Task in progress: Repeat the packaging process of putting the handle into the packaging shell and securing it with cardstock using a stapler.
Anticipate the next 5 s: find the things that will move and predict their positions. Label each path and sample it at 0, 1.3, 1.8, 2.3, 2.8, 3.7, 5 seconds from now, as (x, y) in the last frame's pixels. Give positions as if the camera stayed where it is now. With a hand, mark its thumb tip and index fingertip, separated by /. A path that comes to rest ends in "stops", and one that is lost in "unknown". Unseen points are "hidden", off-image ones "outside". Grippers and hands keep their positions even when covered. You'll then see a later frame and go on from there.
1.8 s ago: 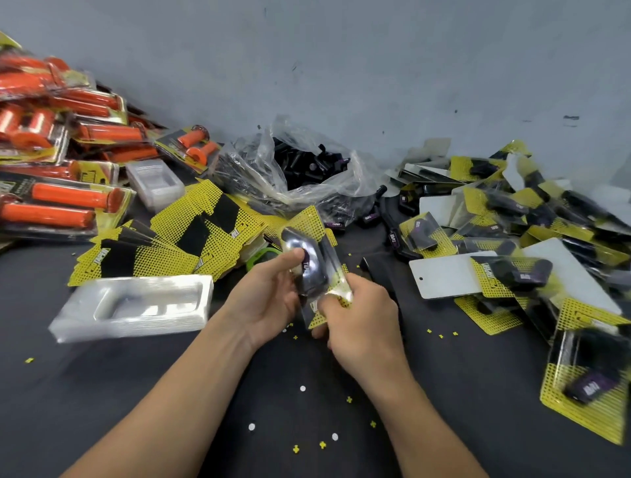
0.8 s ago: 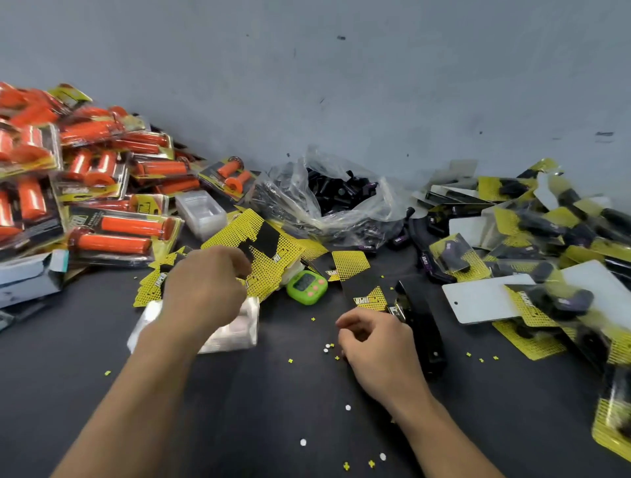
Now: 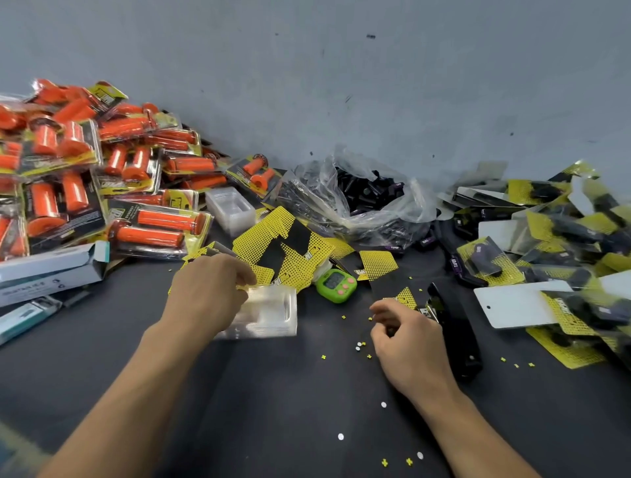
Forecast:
black stapler: (455, 331) (455, 331) (455, 331) (455, 331) (455, 331) hidden (438, 328)
stack of clear plastic shells: (246, 312) (282, 323) stops
clear plastic shell: hidden (387, 294) (380, 309) (379, 309) (378, 312) (390, 327) (358, 296)
black handle with purple label: hidden hidden hidden hidden (401, 294) (391, 312) (352, 285)
left hand: (242, 290)/(256, 279) (366, 256)/(404, 267) (364, 271)/(393, 280) (364, 270)/(393, 284) (369, 268)/(401, 282) (402, 288)/(420, 302) (357, 290)/(367, 263)
right hand: (379, 325)/(368, 311) (404, 295)/(396, 291) (475, 272)/(461, 259) (473, 270)/(462, 258) (428, 275)/(405, 275) (395, 305)/(392, 294) (413, 291)/(399, 275)

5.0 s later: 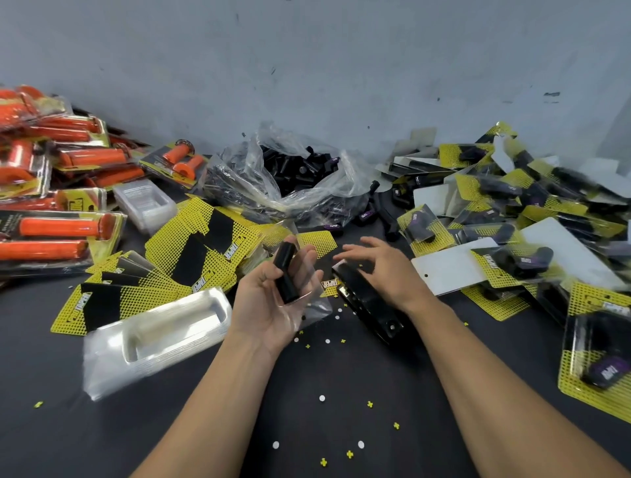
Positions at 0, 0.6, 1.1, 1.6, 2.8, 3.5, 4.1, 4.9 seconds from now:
black stapler: (370, 306) (369, 321) (392, 311) stops
clear plastic shell: (293, 283) (288, 280) (292, 282) (306, 285) (302, 280) (304, 263) (351, 261) (344, 269)
black handle with purple label: (285, 272) (282, 273) (287, 274) (281, 255) (279, 253) hidden hidden (347, 252)
yellow and black backing card: (321, 259) (334, 262) (367, 201) (270, 318) (303, 312) (306, 335) (345, 320) (344, 323)
left hand: (288, 277)/(301, 246) (286, 279)/(298, 247) (297, 283)/(298, 247) (291, 263)/(294, 250) (279, 254)/(290, 241) (310, 285)/(313, 244) (318, 285)/(328, 273) (330, 280)/(321, 260)
right hand: (353, 268)/(337, 254) (343, 287)/(340, 279) (402, 240)/(406, 232) (306, 348)/(288, 351) (335, 344)/(318, 335) (324, 332)/(324, 310) (365, 295)/(367, 304) (360, 303)/(358, 308)

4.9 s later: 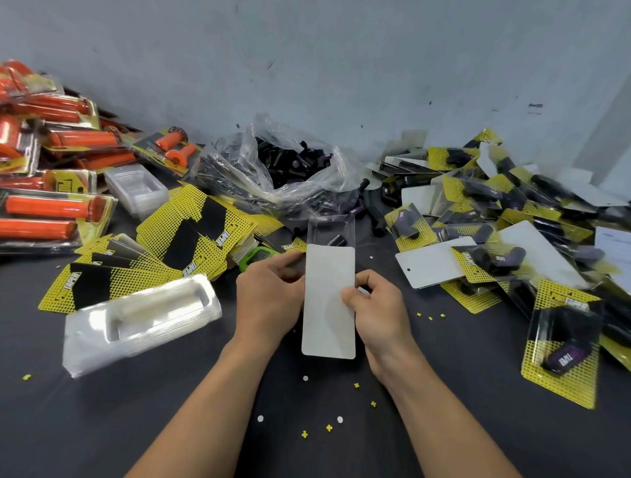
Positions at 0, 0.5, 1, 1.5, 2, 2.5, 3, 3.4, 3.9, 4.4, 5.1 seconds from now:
clear plastic shell: (331, 258) (329, 259) (314, 261) (308, 264) (307, 264) (313, 261) (326, 260) (337, 259) (314, 268) (314, 264) (320, 256)
black handle with purple label: (335, 242) (332, 241) (317, 248) (310, 250) (308, 250) (315, 245) hidden hidden hidden hidden hidden
yellow and black backing card: (329, 302) (333, 300) (318, 307) (318, 314) (318, 314) (322, 309) (329, 301) (339, 294) (315, 271) (314, 267) (320, 257)
left hand: (318, 268)/(310, 249) (302, 274)/(297, 250) (296, 273)/(288, 258) (277, 277)/(288, 288) (271, 265)/(283, 263) (291, 261)/(298, 273) (307, 279)/(312, 262) (326, 304)/(325, 250) (296, 255)/(297, 275) (298, 246)/(299, 249) (306, 253)/(311, 274)
right hand: (345, 292)/(343, 295) (353, 284)/(353, 280) (338, 295)/(328, 276) (334, 300)/(324, 280) (333, 299)/(325, 283) (338, 294)/(332, 286) (347, 283)/(350, 288) (358, 275)/(361, 284) (331, 307)/(335, 294) (332, 299)/(337, 296) (323, 297)/(327, 290)

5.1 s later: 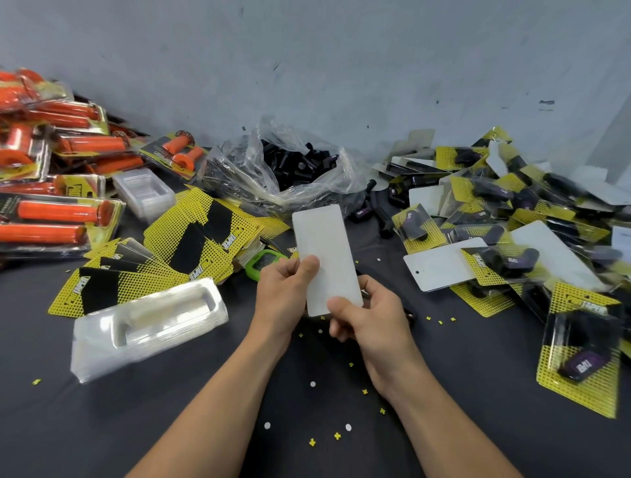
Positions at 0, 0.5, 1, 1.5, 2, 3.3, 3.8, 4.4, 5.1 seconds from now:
black stapler: (383, 296) (383, 296) (383, 296) (369, 299) (364, 293) (337, 309) (345, 303) (356, 307) (381, 304)
clear plastic shell: (326, 259) (319, 274) (313, 270) (297, 267) (289, 262) (307, 253) (310, 252) (291, 255) (320, 264)
black handle with purple label: hidden (325, 266) (310, 265) (294, 262) (288, 259) (304, 252) (307, 252) (289, 253) (315, 259)
yellow and black backing card: (326, 260) (318, 274) (313, 270) (298, 267) (289, 263) (307, 251) (310, 250) (291, 255) (320, 264)
left hand: (313, 256)/(318, 277) (331, 256)/(330, 258) (315, 269)/(314, 251) (298, 265)/(291, 252) (293, 261)/(283, 248) (309, 264)/(311, 236) (311, 263)/(314, 236) (297, 254)/(290, 235) (316, 268)/(320, 253)
right hand: (330, 301)/(334, 293) (332, 322)/(326, 307) (329, 296)/(331, 297) (397, 268)/(400, 265) (363, 312)/(364, 262) (315, 336)/(323, 297) (321, 314)/(329, 298) (337, 291)/(347, 281) (321, 298)/(323, 292)

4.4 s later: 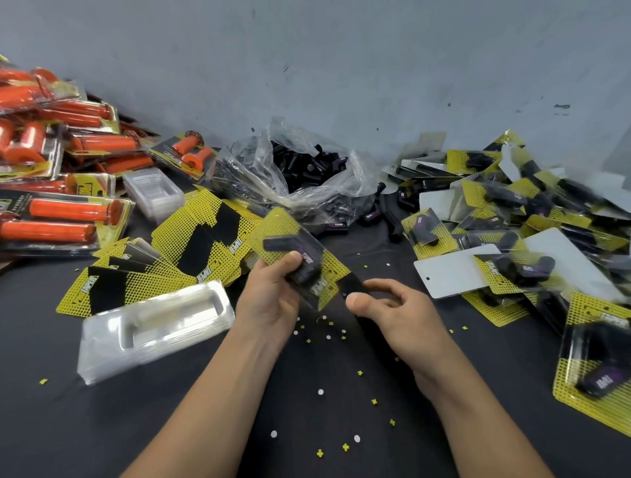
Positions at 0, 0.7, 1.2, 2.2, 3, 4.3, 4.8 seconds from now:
black stapler: (367, 313) (389, 309) stops
stack of clear plastic shells: (155, 330) (155, 330) (155, 330) (155, 330) (120, 333) (131, 324) (115, 337)
clear plastic shell: (299, 258) (328, 268) (336, 270) (515, 226) stops
black handle with purple label: (298, 256) (323, 263) (328, 265) (517, 223) stops
yellow and black backing card: (299, 258) (328, 268) (335, 269) (514, 228) stops
yellow and black backing card: hidden hidden hidden hidden hidden (237, 260) (256, 254)
left hand: (306, 258)/(299, 238) (326, 273)/(330, 257) (303, 258)/(304, 235) (322, 260)/(332, 254) (225, 242)/(239, 229) (136, 249)/(127, 256) (182, 223)/(177, 233)
right hand: (348, 297)/(357, 286) (331, 304)/(332, 298) (369, 278)/(368, 272) (411, 276)/(413, 264) (324, 340)/(303, 311) (254, 272)/(241, 290) (254, 287)/(241, 297)

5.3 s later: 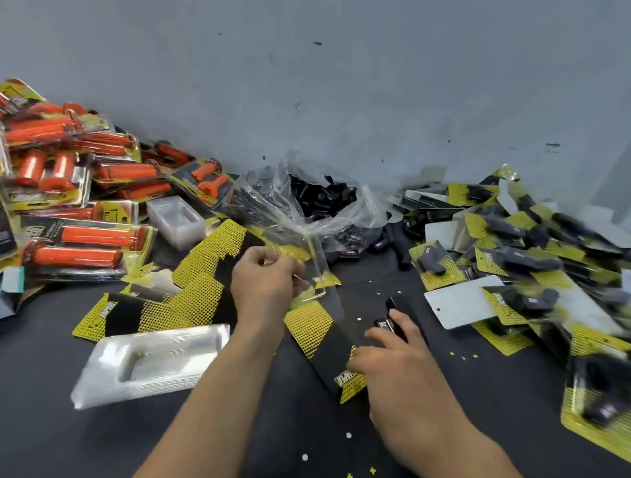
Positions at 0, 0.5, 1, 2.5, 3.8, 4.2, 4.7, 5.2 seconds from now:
clear plastic shell: (308, 276) (325, 297) (332, 305) (348, 315) (309, 296) (321, 296) (322, 288) (321, 280)
black handle with purple label: hidden hidden (360, 248) (342, 306) (302, 279) (313, 283) (305, 271) (309, 272)
yellow and black backing card: (328, 350) (342, 370) (342, 370) (342, 370) (341, 320) (391, 304) (326, 345) (330, 342)
left hand: (288, 268)/(279, 259) (306, 290)/(303, 265) (316, 291)/(312, 268) (341, 306)/(339, 293) (304, 277)/(300, 269) (317, 279)/(309, 270) (307, 283)/(302, 276) (308, 281)/(305, 272)
right hand: (381, 399)/(363, 383) (347, 263)/(325, 248) (365, 226)/(362, 236) (369, 302)/(369, 276) (351, 302)/(337, 318) (363, 317)/(360, 317) (334, 322)/(335, 356) (349, 314)/(351, 340)

